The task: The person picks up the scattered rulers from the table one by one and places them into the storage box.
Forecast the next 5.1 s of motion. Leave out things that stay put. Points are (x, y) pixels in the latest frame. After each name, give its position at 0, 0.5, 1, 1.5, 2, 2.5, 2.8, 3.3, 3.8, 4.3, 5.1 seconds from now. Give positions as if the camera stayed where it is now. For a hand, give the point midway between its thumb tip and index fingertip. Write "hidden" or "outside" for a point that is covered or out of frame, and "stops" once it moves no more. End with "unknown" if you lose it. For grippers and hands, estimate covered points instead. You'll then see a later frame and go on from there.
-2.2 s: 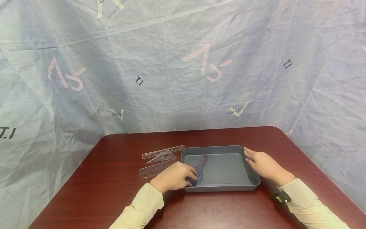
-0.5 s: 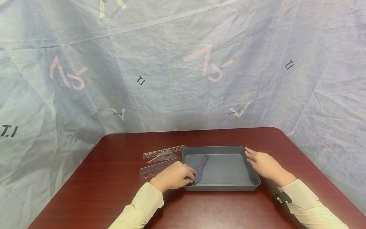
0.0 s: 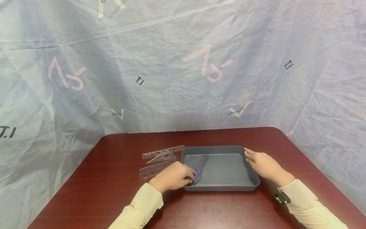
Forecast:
clear ruler with small cutouts: (154, 173) (154, 173) (154, 173) (154, 173) (167, 169) stops
left hand: (194, 181) (191, 173) (169, 152) (165, 162) (166, 171) stops

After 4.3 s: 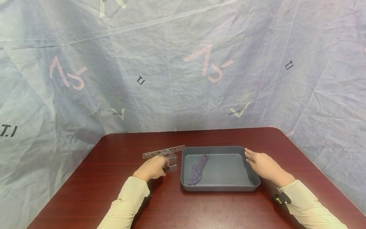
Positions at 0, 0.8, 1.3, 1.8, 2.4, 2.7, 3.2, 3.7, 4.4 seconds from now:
clear ruler with small cutouts: (168, 170) (168, 170) (168, 169) (167, 163) (172, 152) (181, 152) (189, 160) (194, 164) (202, 175)
left hand: (167, 171) (166, 173) (165, 173) (163, 164) (176, 151) (182, 153) (186, 148) (187, 152) (191, 165)

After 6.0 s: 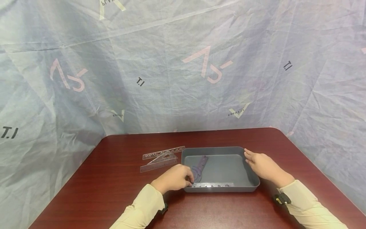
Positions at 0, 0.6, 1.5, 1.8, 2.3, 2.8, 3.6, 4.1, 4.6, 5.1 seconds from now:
left hand: (192, 185) (192, 185) (167, 153) (163, 153) (161, 161) (163, 166) (160, 169) stops

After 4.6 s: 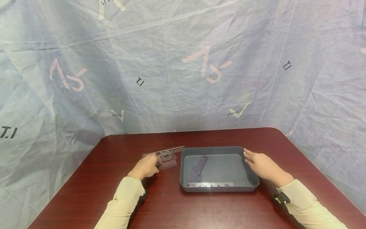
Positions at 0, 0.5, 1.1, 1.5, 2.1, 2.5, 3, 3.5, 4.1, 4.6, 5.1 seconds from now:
clear straight ruler: (162, 166) (162, 166) (161, 168) (160, 170) (161, 167) (160, 161) (162, 157) (176, 155) (191, 166) (199, 176) (205, 178)
left hand: (160, 168) (160, 169) (159, 169) (157, 169) (156, 165) (154, 160) (158, 156) (172, 154) (185, 162) (194, 171) (199, 176)

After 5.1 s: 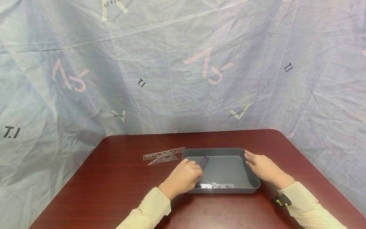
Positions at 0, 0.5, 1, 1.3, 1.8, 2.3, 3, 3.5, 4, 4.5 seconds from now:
left hand: (199, 177) (200, 180) (201, 185) (201, 185) (201, 185) (191, 166) (166, 149) (159, 154) (159, 161) (157, 163)

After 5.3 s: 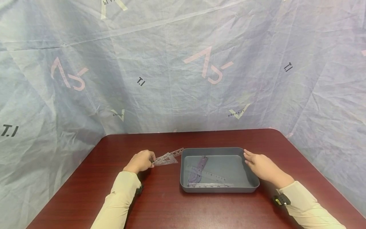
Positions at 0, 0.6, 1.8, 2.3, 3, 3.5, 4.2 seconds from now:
clear triangular set square: (165, 160) (166, 160) (166, 161) (161, 153) (174, 144) (187, 151) (198, 166)
left hand: (154, 165) (153, 165) (153, 166) (149, 158) (159, 148) (170, 153) (184, 165)

